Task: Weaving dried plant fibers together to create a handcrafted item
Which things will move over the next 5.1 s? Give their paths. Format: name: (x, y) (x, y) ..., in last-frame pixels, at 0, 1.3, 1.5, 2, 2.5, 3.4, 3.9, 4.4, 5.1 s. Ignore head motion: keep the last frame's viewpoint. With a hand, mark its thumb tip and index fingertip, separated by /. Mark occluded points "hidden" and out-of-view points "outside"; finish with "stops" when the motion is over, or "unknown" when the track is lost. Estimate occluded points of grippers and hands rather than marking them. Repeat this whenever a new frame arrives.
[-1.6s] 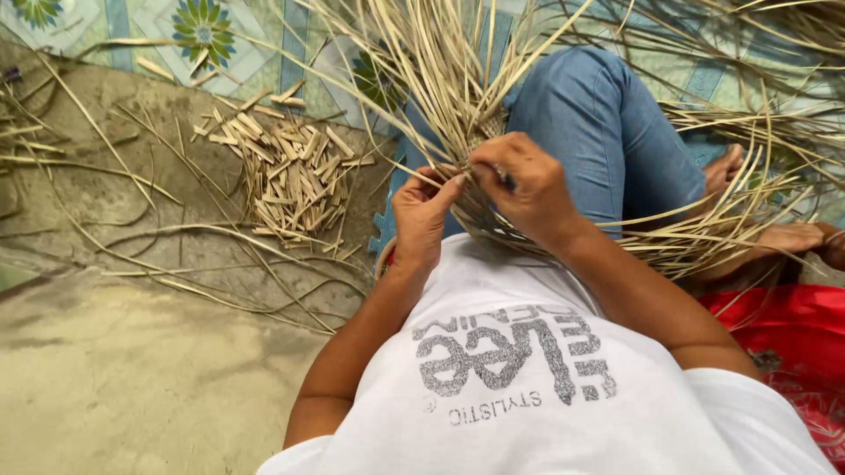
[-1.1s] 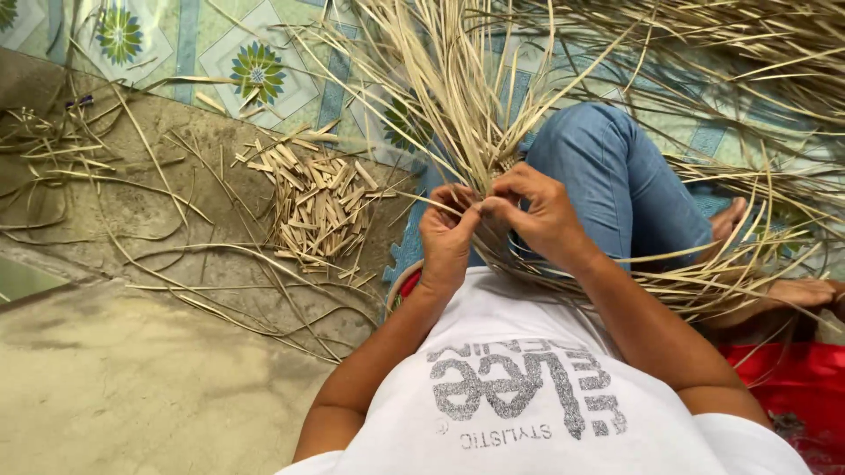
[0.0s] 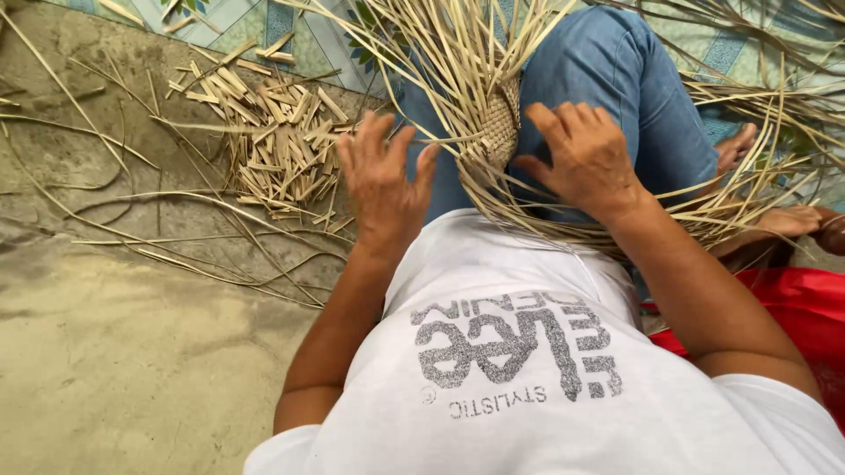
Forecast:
partly woven straw piece with long loose fibers: (488, 121) (473, 104) (472, 106) (473, 110) (478, 108) (462, 99) (475, 103) (508, 91) (509, 95)
left hand: (440, 146)/(417, 132) (449, 152)/(450, 147) (457, 168)/(464, 161) (458, 164)/(462, 161) (447, 153)/(443, 143) (447, 147)/(450, 146) (458, 147)/(462, 154) (475, 161)/(465, 142) (480, 173)/(459, 170)
right hand: (510, 153)/(529, 104) (436, 148)/(439, 140) (442, 158)/(440, 145) (449, 151)/(438, 153) (452, 165)/(448, 157) (434, 133)/(431, 114) (466, 142)/(461, 142) (481, 144)/(480, 130) (450, 136)/(440, 119)

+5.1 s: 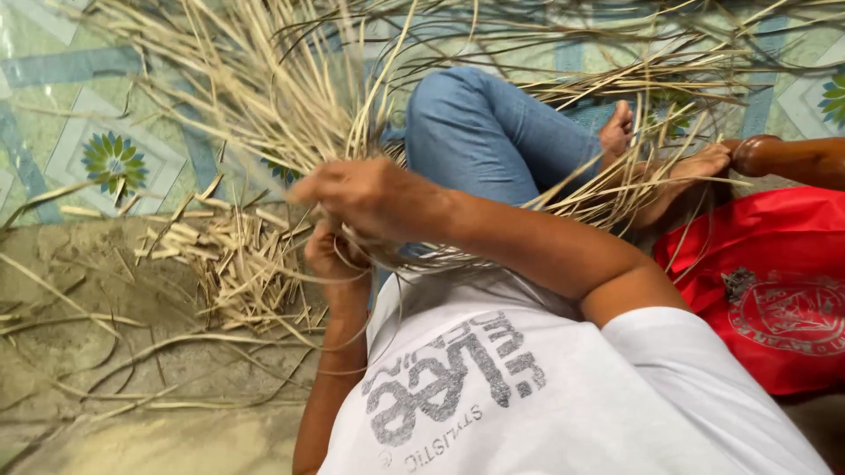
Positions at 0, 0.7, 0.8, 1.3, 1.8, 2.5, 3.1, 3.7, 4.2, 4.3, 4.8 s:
partly woven straw piece with long loose fibers: (363, 158) (336, 176) (334, 178) (354, 183) (344, 189) (343, 188) (332, 188) (346, 189) (355, 188) (355, 188) (340, 193)
left hand: (372, 226)/(359, 228) (356, 206)/(345, 201) (355, 200)/(343, 195) (129, 163)/(136, 176) (344, 222)/(341, 214) (329, 202)/(334, 198) (357, 209)/(339, 198) (337, 193)/(313, 171) (314, 233)/(301, 224) (303, 218)/(279, 195) (327, 219)/(319, 222)
right hand: (319, 210)/(305, 200) (352, 248)/(331, 224) (341, 276)/(339, 255) (612, 202)/(608, 204) unknown

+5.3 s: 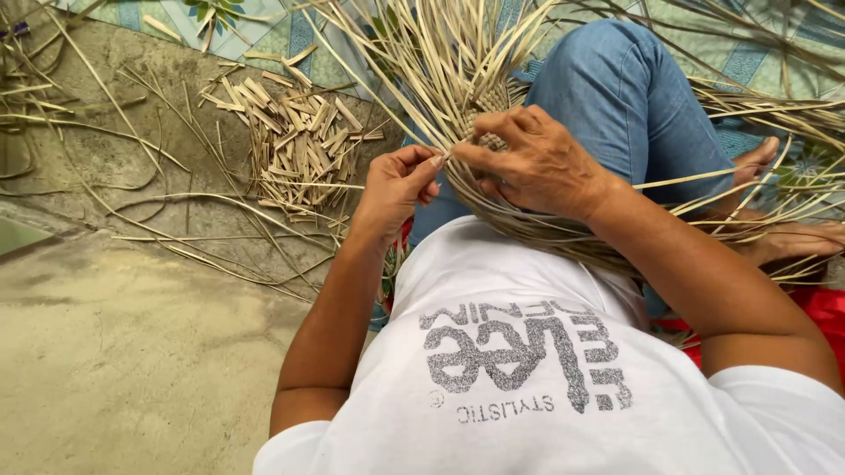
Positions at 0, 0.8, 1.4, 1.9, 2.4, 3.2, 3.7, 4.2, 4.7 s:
partly woven straw piece with long loose fibers: (483, 119) (474, 125) (474, 125) (482, 114) (488, 142) (485, 123) (493, 111) (500, 122) (503, 110)
left hand: (439, 162)/(439, 164) (453, 161)/(454, 156) (449, 164)/(449, 159) (453, 155)/(458, 149) (464, 159)/(464, 156) (465, 155)/(467, 148) (461, 140)/(469, 151) (474, 147)/(480, 136) (474, 143)/(475, 152)
right hand: (470, 174)/(455, 149) (447, 148)/(438, 143) (444, 150)/(435, 141) (455, 167)/(447, 171) (438, 111)/(441, 101) (439, 132)/(437, 127) (480, 167)/(469, 167) (469, 110)/(460, 91) (500, 158)/(485, 155)

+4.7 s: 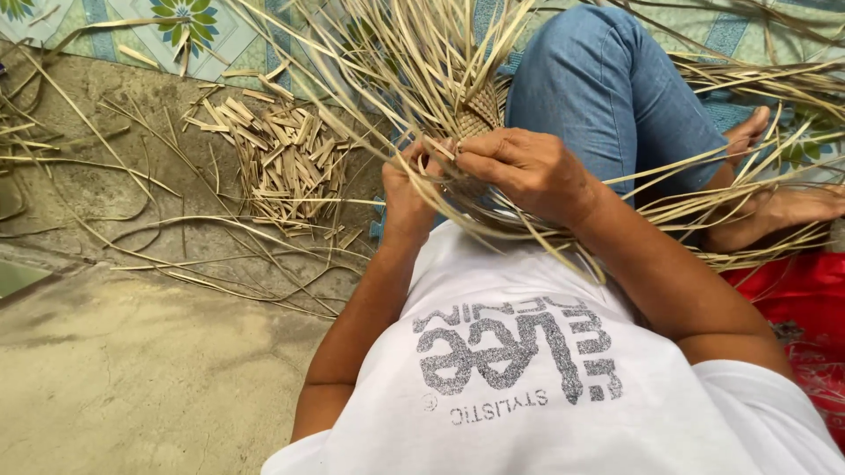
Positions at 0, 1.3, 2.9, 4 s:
partly woven straw piece with long loose fibers: (470, 113) (483, 118) (474, 134) (474, 135)
left hand: (447, 147)/(450, 157) (467, 153)/(461, 143) (459, 149)/(463, 137) (449, 142)/(426, 103)
right hand: (471, 162)/(456, 160) (448, 177)/(457, 147) (564, 126)/(540, 124) (289, 246)/(283, 253)

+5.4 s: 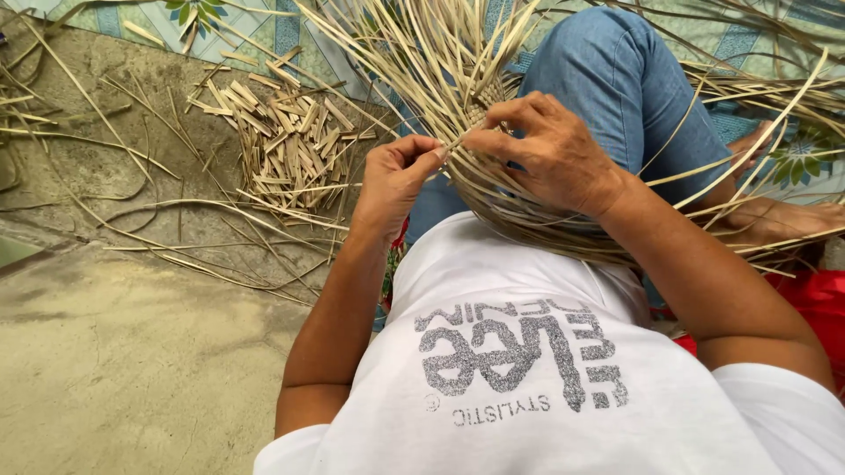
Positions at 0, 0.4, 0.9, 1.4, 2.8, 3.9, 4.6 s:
partly woven straw piece with long loose fibers: (483, 119) (478, 125) (481, 125) (487, 123) (486, 107) stops
left hand: (445, 154)/(445, 150) (446, 159)/(451, 150) (451, 152)/(462, 139) (468, 154)/(471, 142) (455, 134)/(452, 128) (467, 140)/(471, 140) (472, 142)/(468, 131)
right hand: (478, 160)/(462, 136) (457, 140)/(445, 132) (453, 139)/(444, 131) (469, 128)/(452, 137) (474, 141)/(467, 139) (493, 145)/(483, 145) (477, 142)/(479, 138)

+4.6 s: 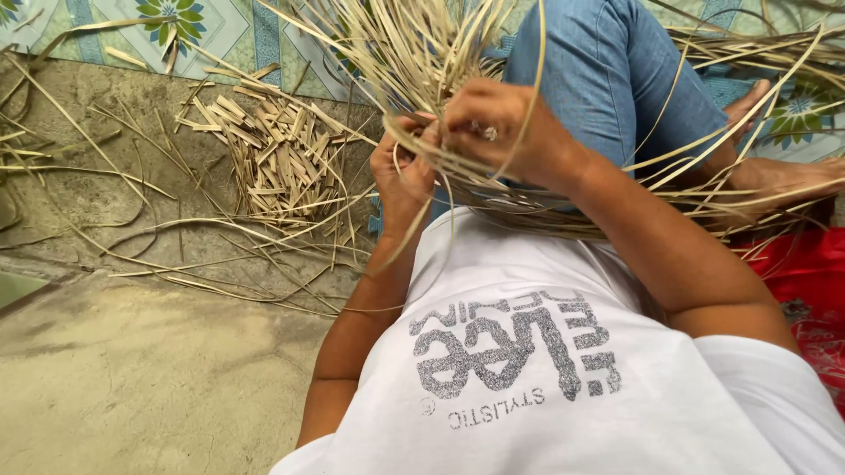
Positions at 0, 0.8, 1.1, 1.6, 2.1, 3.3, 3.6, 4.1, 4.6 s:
partly woven straw piece with long loose fibers: (457, 98) (461, 109) (474, 109) (484, 111) (485, 120) (470, 126) (471, 127) (469, 108) (479, 123)
left hand: (442, 135)/(436, 124) (354, 24)/(347, 36) (272, 7)/outside (416, 169)/(415, 127) (462, 136)/(464, 115) unknown
right hand: (446, 135)/(448, 130) (558, 247)/(556, 234) (724, 226)/(713, 231) (670, 140)/(688, 109) (495, 186)/(508, 180) (472, 195)/(489, 199) (471, 195)/(490, 192) (472, 124)/(460, 100) (390, 181)/(382, 186)

